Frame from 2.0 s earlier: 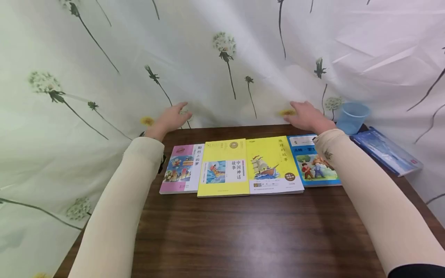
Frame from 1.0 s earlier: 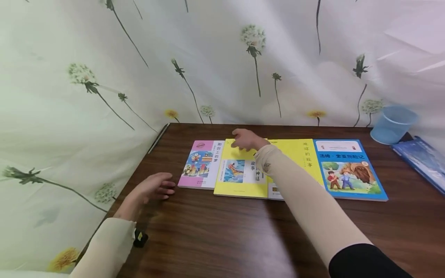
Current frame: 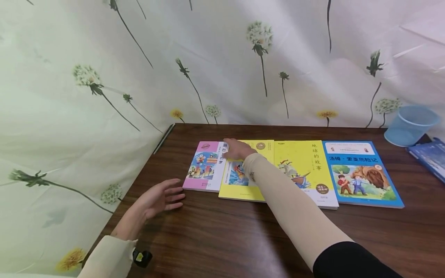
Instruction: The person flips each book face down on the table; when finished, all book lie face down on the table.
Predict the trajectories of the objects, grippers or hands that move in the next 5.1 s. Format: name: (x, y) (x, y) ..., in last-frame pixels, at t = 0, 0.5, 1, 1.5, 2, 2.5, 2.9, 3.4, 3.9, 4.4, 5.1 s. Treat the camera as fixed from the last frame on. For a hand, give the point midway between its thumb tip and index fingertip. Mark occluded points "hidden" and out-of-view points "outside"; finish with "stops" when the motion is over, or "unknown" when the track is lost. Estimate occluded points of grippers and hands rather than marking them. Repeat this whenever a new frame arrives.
pink book: (206, 166) (206, 166) (206, 166) (206, 166) (205, 165) (206, 164) (205, 164) (203, 162) (202, 162) (200, 160) (197, 157)
left hand: (169, 180) (168, 180) (168, 179) (168, 180) (176, 175) (181, 174) (181, 174) (177, 171) (174, 169) (171, 165) (169, 163)

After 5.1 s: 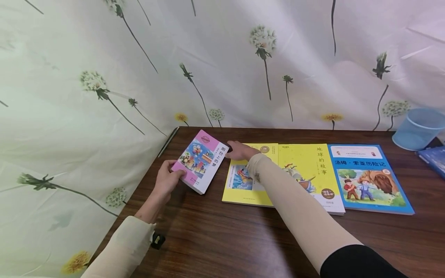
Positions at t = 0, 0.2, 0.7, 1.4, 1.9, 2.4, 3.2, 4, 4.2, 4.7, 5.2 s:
pink book: (201, 161) (201, 160) (200, 159) (200, 159) (201, 159) (203, 159) (206, 161) (210, 162) (210, 163) (213, 162) (215, 161)
left hand: (172, 166) (172, 165) (172, 165) (173, 164) (174, 165) (176, 166) (185, 169) (192, 171) (193, 172) (196, 172) (203, 174)

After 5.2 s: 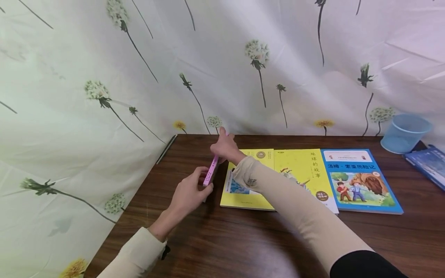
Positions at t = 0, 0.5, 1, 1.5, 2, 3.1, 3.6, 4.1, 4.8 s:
pink book: (213, 165) (215, 165) (212, 167) (209, 166) (206, 164) (202, 165) (201, 170) (201, 174) (202, 175)
left hand: (202, 177) (204, 178) (193, 173) (189, 179) (182, 176) (169, 172) (167, 174) (167, 179) (171, 180)
right hand: (208, 138) (210, 138) (211, 135) (210, 133) (209, 134) (209, 137) (210, 145) (209, 150) (210, 151)

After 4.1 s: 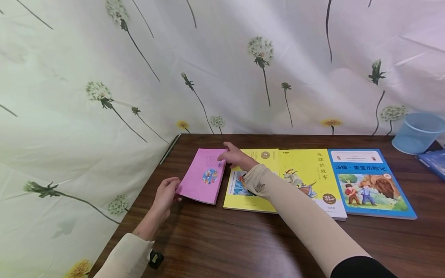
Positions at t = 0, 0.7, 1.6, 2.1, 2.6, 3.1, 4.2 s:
left hand: (170, 180) (173, 181) (177, 182) (174, 188) (173, 188) (171, 184) (163, 182)

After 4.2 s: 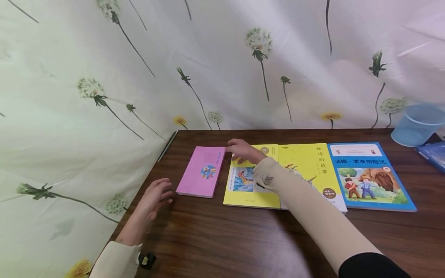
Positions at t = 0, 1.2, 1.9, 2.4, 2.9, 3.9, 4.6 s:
left hand: (161, 180) (209, 191) (210, 191) (210, 191) (210, 191) (211, 188) (216, 187)
right hand: (219, 146) (260, 148) stops

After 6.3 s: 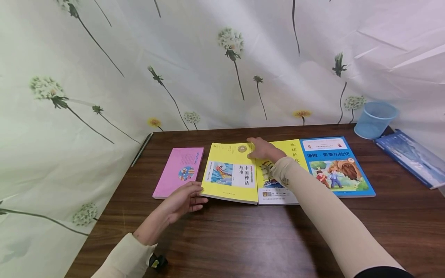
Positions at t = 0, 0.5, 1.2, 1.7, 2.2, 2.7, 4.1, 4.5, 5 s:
yellow book with blue picture on white panel: (231, 172) (230, 172) (229, 172) (228, 170) (227, 171) (227, 170) (225, 168) (224, 166) (223, 165)
left hand: (194, 185) (193, 182) (195, 182) (194, 181) (192, 181) (191, 181) (190, 177) (190, 175) (190, 171)

